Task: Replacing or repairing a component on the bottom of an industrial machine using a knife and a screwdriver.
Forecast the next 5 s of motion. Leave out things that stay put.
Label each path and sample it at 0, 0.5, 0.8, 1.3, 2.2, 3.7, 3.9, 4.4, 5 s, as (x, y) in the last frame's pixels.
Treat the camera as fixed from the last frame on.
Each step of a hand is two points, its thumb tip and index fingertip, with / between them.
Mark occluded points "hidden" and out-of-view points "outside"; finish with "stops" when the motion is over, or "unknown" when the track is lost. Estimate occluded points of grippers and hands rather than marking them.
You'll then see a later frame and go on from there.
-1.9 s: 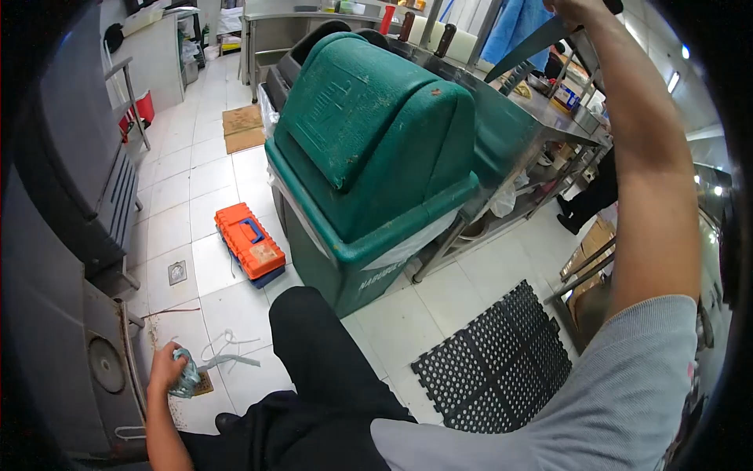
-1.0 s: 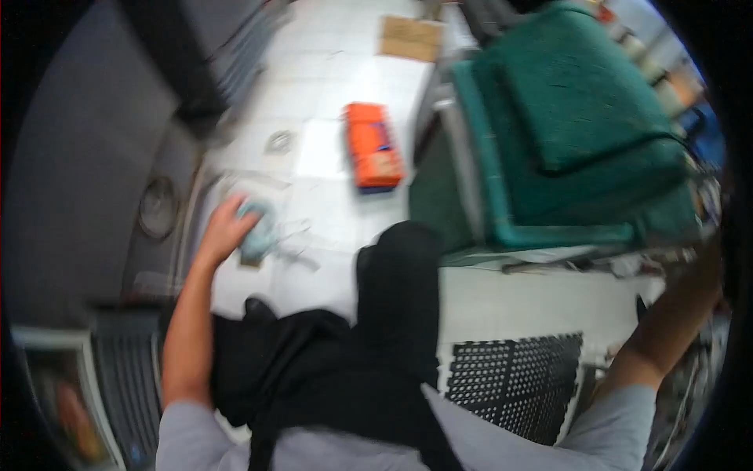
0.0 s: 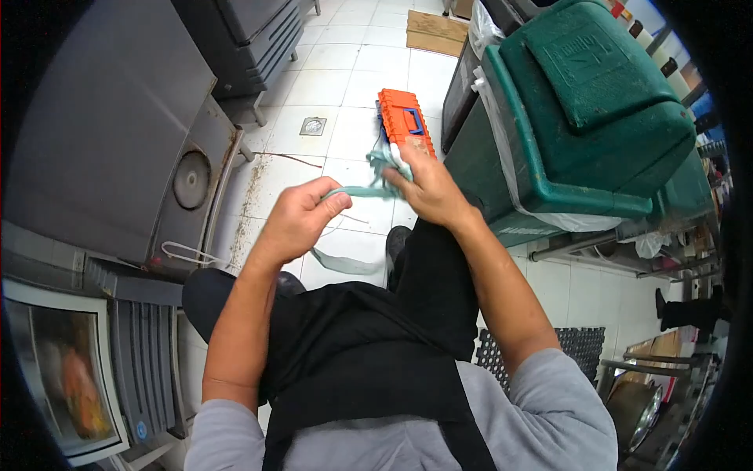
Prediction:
bundle of pale teal strips: (384, 172) (383, 208) (344, 211) (351, 272) (340, 270) (672, 273) (679, 222) hidden hidden
left hand: (352, 199)/(350, 209) (370, 197)/(377, 158) (337, 203)/(336, 189) (323, 262)/(322, 243) (313, 259)/(306, 244) (364, 218)/(382, 192) (317, 222)/(333, 202) (297, 233)/(306, 220) (314, 229)/(316, 226)
right hand: (390, 168)/(396, 164) (396, 161)/(367, 174) (387, 200)/(393, 200) (351, 275)/(356, 270) (352, 277)/(346, 275) (678, 274)/(679, 281) (673, 217)/(682, 226) (638, 219)/(644, 209) (593, 336)/(592, 318)

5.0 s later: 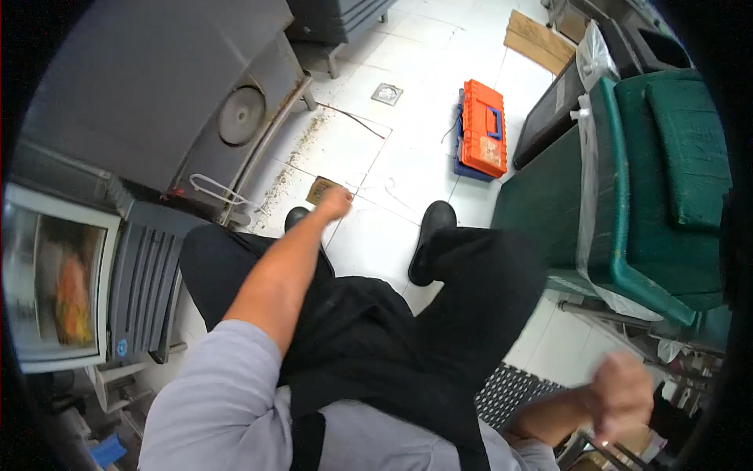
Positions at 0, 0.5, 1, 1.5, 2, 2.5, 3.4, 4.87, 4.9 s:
white cord: (379, 192) (363, 183) (350, 120) (295, 86) (313, 95) (300, 51) (298, 41) (273, 37) (272, 37)
left hand: (348, 203)/(350, 200) (390, 204)/(392, 201) (381, 88)/(379, 86) (268, 99)/(262, 65) (272, 83)/(278, 85) (291, 73)/(295, 75) (292, 66)/(288, 65) (263, 65)/(261, 72) (263, 66)/(261, 73)
right hand: (590, 442)/(598, 426) (439, 252)/(435, 237) (402, 86)/(409, 66) (340, 73)/(348, 76) (325, 79)/(324, 81) (297, 66)/(293, 63) (300, 68)/(299, 70) (272, 52)/(269, 48) (271, 53)/(269, 48)

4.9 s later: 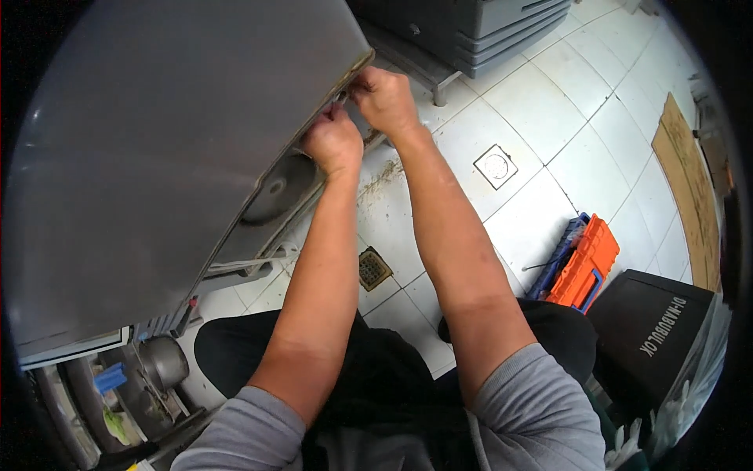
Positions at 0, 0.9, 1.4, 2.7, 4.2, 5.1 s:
left hand: (338, 101)/(334, 110) (339, 96)/(332, 91) (338, 105)/(340, 106) (345, 125)/(340, 126) (338, 103)/(345, 93) (343, 106)/(341, 104)
right hand: (353, 88)/(350, 76) (352, 89)/(351, 78) (351, 89)/(352, 80) (357, 82)/(356, 76) (355, 90)/(359, 86) (367, 72)/(373, 73)

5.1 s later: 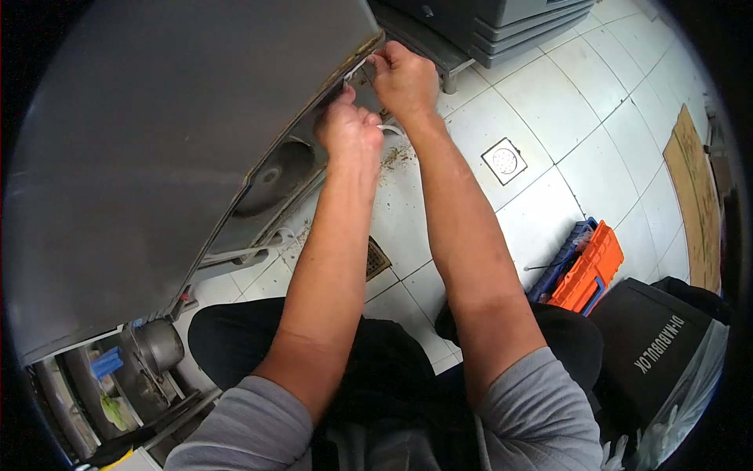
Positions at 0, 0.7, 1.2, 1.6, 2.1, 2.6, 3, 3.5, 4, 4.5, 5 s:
white cord: (352, 75) (348, 81) (348, 81) (346, 82) (345, 79) (344, 81) (338, 80) (345, 85) (322, 91) (341, 87) (342, 86)
blue toolbox with orange lid: (584, 265) (584, 265) (584, 265) (584, 265) (584, 265) (584, 265) (586, 282) (587, 305) (581, 299) (594, 302) (594, 302)
green and black screwdriver: hidden hidden hidden hidden hidden hidden hidden hidden (571, 285) (582, 297) (605, 332)
left hand: (345, 89)/(343, 88) (337, 85)/(347, 75) (342, 86)/(347, 77) (342, 83)/(348, 74) (344, 85)/(343, 92) (335, 94)/(340, 94) (346, 85)/(356, 92) (388, 120)/(376, 111) (359, 135)/(349, 124) (369, 132)/(363, 123) (369, 126)/(365, 118)
right hand: (373, 54)/(381, 56) (356, 75)/(359, 69) (353, 76)/(361, 69) (355, 79)/(354, 69) (352, 74)/(358, 67) (361, 64)/(365, 61) (370, 84)/(378, 79) (561, 277)/(557, 268) (571, 306)/(572, 308) (579, 295)/(586, 298) (578, 334)/(586, 323)

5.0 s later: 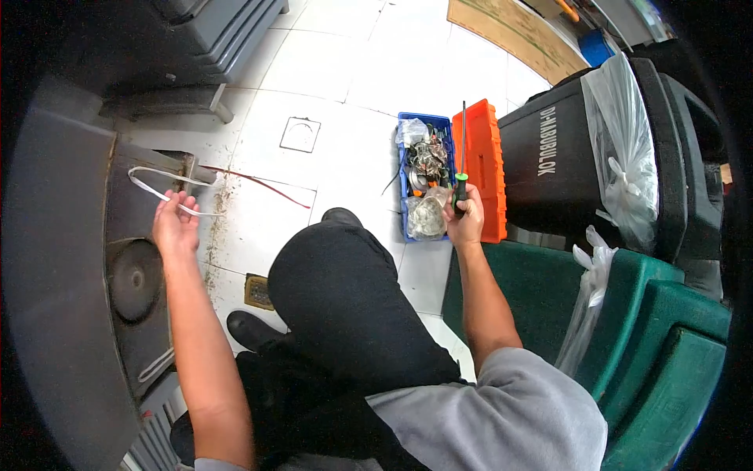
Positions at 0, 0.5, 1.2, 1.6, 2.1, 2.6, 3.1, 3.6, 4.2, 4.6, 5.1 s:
green and black screwdriver: (461, 177) (416, 172) (457, 187) (423, 179) stops
green and black screwdriver: hidden hidden hidden (457, 178) (471, 169) (223, 179) (195, 187) stops
left hand: (174, 195)/(172, 191) (175, 200)/(171, 195) (181, 194)/(180, 191) (181, 196)/(176, 193) (165, 193)/(158, 190) (148, 174)/(153, 173) (145, 171)/(145, 172) (145, 172)/(143, 172) (147, 172)/(150, 164) (143, 172)/(147, 167) (162, 169)/(168, 168)
right hand: (461, 204)/(461, 190) (425, 202)/(421, 179) (463, 191)/(459, 185) (455, 184)/(459, 175) (472, 169)/(482, 175) (243, 184)/(230, 169) (214, 193)/(201, 178) (219, 195)/(199, 179) (217, 198)/(195, 177) (207, 194)/(196, 174) (208, 193)/(199, 177)

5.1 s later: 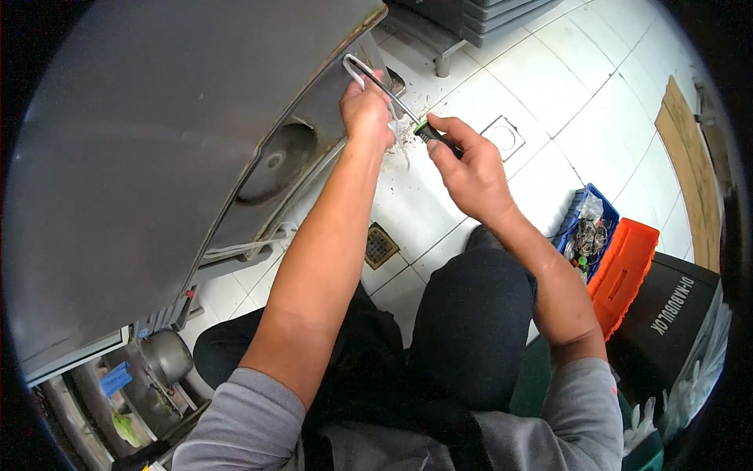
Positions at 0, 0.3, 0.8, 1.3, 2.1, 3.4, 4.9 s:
white cord: (352, 68) (345, 69) (344, 72) (342, 72) (352, 74) (419, 140) (415, 115)
green and black screwdriver: (421, 125) (424, 125) (385, 74) (373, 61) (393, 64) (456, 127) (470, 129)
left hand: (375, 74)/(381, 78) (364, 77)/(371, 79) (347, 95)/(353, 94) (345, 100)/(347, 96) (343, 108)/(343, 100) (422, 149)/(431, 163) (368, 101)/(365, 95)
right hand: (437, 142)/(433, 118) (438, 143)/(421, 125) (355, 63)/(359, 65) (358, 56)/(371, 54) (373, 66)/(381, 70) (443, 122)/(444, 112) (465, 124)/(463, 118)

